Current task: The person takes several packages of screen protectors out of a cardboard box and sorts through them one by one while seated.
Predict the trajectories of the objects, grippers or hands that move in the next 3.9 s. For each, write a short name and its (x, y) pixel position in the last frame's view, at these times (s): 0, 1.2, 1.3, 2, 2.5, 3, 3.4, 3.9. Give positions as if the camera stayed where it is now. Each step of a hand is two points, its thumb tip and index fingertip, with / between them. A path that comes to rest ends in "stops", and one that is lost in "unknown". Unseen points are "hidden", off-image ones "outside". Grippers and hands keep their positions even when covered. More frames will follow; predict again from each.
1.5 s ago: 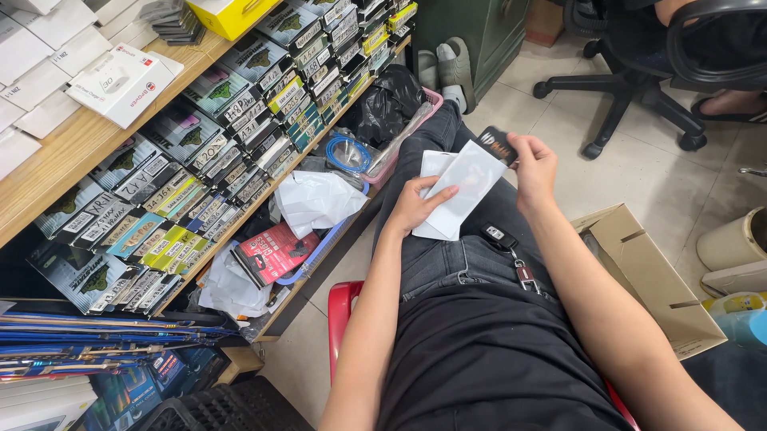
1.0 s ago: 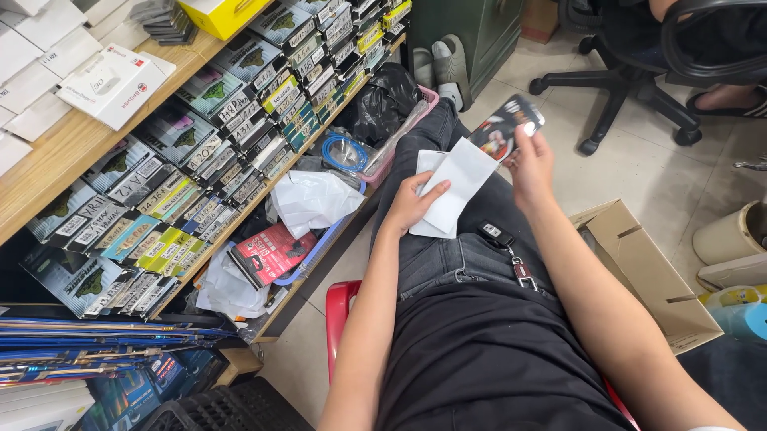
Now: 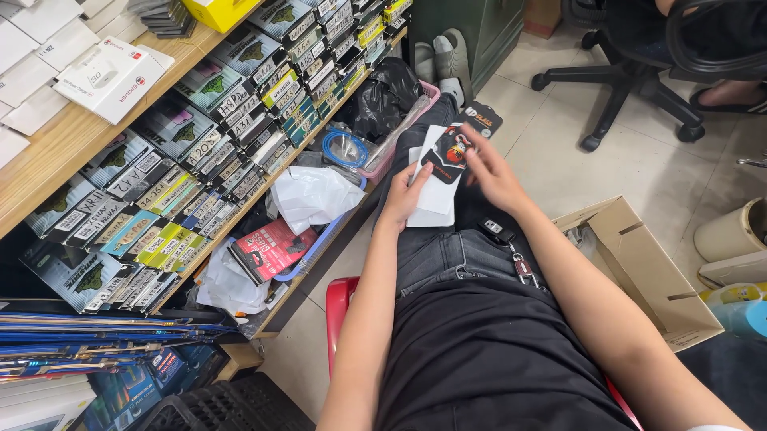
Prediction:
right hand: (469, 152)/(462, 128) (475, 143)/(473, 121) (484, 138)/(492, 113) (481, 142)/(494, 112) (444, 193)/(431, 181) (481, 146)/(497, 112) (448, 177)/(436, 161) (454, 174)/(455, 136)

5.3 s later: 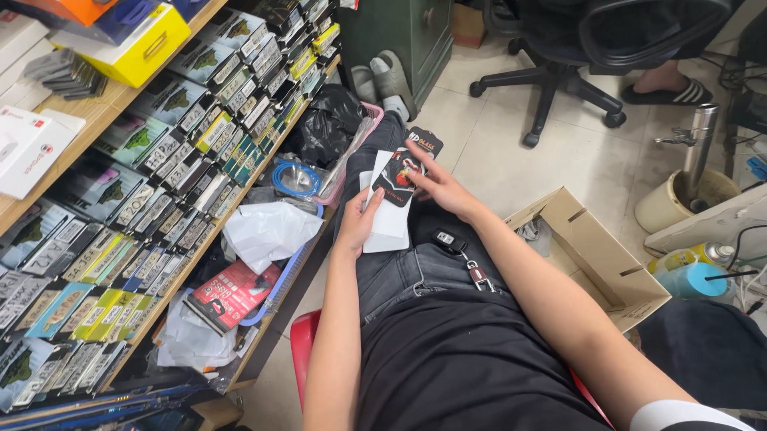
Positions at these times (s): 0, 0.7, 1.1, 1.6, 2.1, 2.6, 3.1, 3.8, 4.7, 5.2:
black printed screen protector: (405, 168) (405, 165) (392, 156) (402, 164) (410, 164) (410, 170) (408, 168) (409, 165) (392, 158) (408, 166)
right hand: (408, 172)/(407, 140) (424, 159)/(433, 125) (394, 205)/(378, 188) (417, 162)/(417, 132) (393, 203)/(379, 185) (415, 162)/(424, 127) (401, 193)/(389, 172) (396, 199)/(380, 180) (398, 208)/(384, 203) (425, 159)/(436, 128)

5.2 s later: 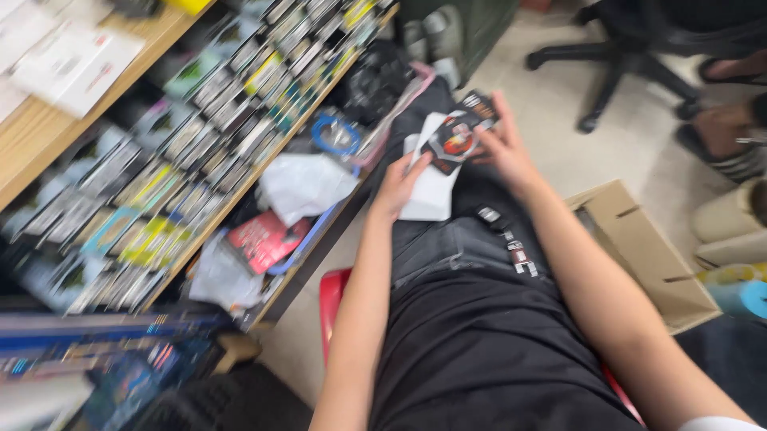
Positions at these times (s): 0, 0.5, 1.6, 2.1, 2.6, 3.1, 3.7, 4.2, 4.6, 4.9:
black printed screen protector: (459, 134) (462, 136) (452, 138) (459, 139) (455, 132) (458, 131) (455, 130) (454, 133) (441, 121) (452, 130)
left hand: (433, 152)/(435, 150) (436, 159)/(442, 153) (415, 162)/(418, 149) (418, 161)/(421, 149) (422, 158)/(424, 144) (426, 156)/(431, 148) (432, 152)/(433, 148) (432, 153)/(433, 148) (419, 148)/(422, 144) (429, 152)/(432, 148)
right hand: (478, 129)/(496, 96) (456, 154)/(448, 122) (451, 146)/(449, 111) (474, 125)/(470, 104) (439, 169)/(423, 147) (444, 161)/(433, 135) (451, 148)/(442, 124) (476, 125)/(484, 97) (439, 157)/(425, 162) (483, 120)/(475, 103)

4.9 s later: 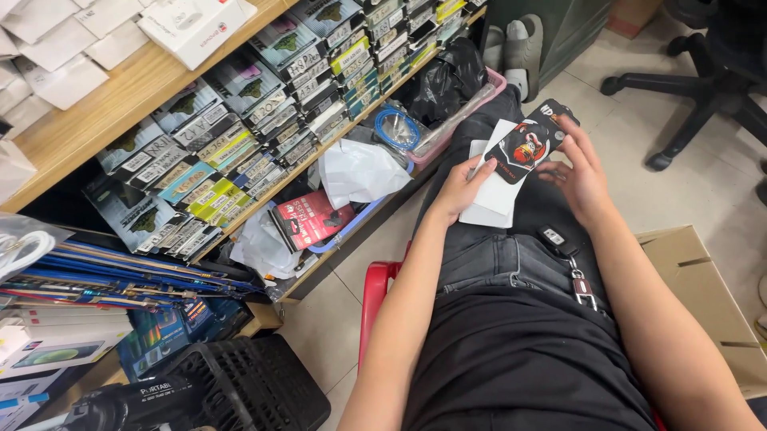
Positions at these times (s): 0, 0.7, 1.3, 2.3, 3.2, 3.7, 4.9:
black printed screen protector: (531, 142) (540, 151) (539, 147) (540, 152) (542, 143) (525, 159) (553, 140)
white paper sleeve: (497, 171) (504, 175) (502, 174) (504, 176) (501, 171) (489, 191) (498, 199)
left hand: (504, 160)/(504, 157) (508, 168)/(509, 163) (506, 165)/(509, 161) (510, 169)/(511, 164) (510, 165)/(512, 163) (504, 161)/(506, 164) (510, 172)/(511, 174)
right hand: (568, 137)/(560, 119) (558, 140)/(560, 113) (533, 156)/(531, 130) (555, 144)/(577, 109) (541, 148)/(546, 140) (525, 157)/(527, 149) (558, 146)/(582, 120)

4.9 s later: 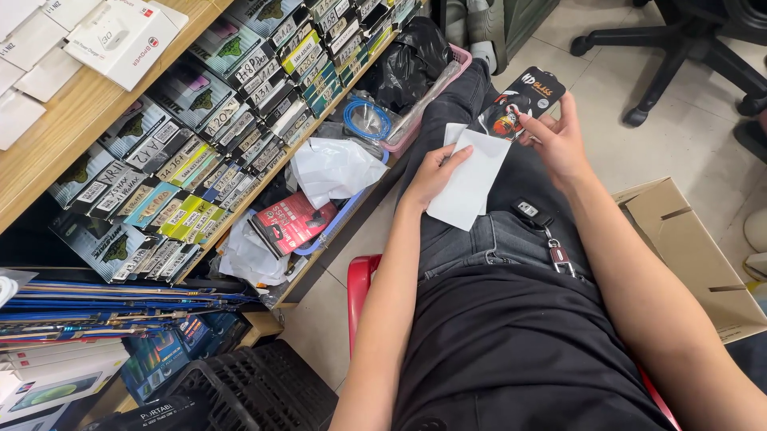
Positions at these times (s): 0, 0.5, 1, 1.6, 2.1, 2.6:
black printed screen protector: (516, 111) (514, 113) (510, 115) (474, 159) hidden hidden
white paper sleeve: (469, 180) (469, 179) (469, 179) (464, 178) (460, 180) (668, 145)
left hand: (476, 151)/(479, 152) (478, 152)/(482, 151) (477, 153)/(481, 154) (474, 148)/(478, 148) (460, 147)/(459, 146) (482, 157)/(484, 154)
right hand: (522, 117)/(543, 87) (520, 122)/(554, 82) (517, 126)/(548, 77) (489, 147)/(491, 111) (482, 150)/(481, 131) (717, 154)/(726, 141)

